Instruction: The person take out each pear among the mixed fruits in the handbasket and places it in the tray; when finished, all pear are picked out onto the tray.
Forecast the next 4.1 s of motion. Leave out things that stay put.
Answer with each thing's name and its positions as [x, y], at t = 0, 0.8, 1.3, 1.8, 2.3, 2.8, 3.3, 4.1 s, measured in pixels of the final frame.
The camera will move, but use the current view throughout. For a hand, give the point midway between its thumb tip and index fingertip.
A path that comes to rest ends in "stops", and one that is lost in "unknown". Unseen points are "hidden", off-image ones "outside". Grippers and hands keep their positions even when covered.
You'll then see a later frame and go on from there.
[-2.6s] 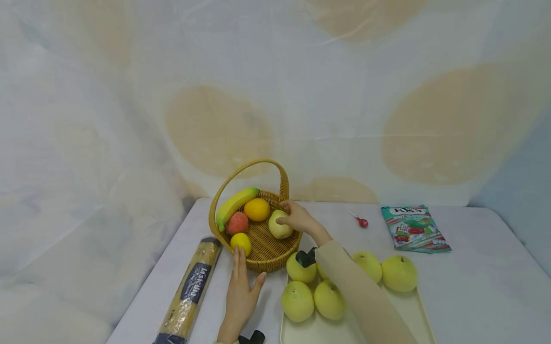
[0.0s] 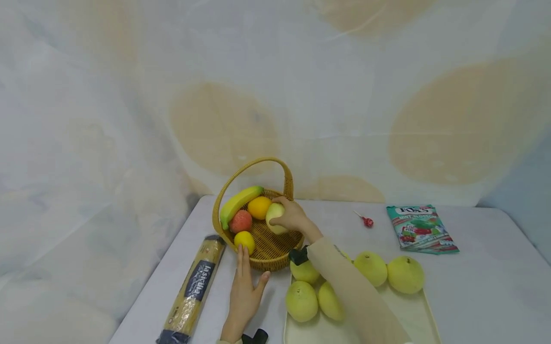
pale yellow-green pear: [278, 218] [291, 209] [299, 212] [313, 217] [335, 221] [354, 230] [368, 245] [381, 276]
right hand: [273, 211] [286, 203] [295, 205] [310, 209] [332, 214] [351, 223] [364, 237] [379, 267]

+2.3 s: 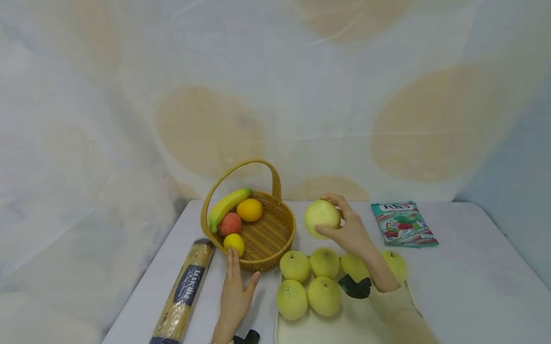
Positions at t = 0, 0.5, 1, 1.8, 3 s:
pale yellow-green pear: [322, 219] [340, 227] [354, 241] [367, 269] [359, 294]
right hand: [320, 212] [337, 220] [350, 233] [365, 262] [354, 293]

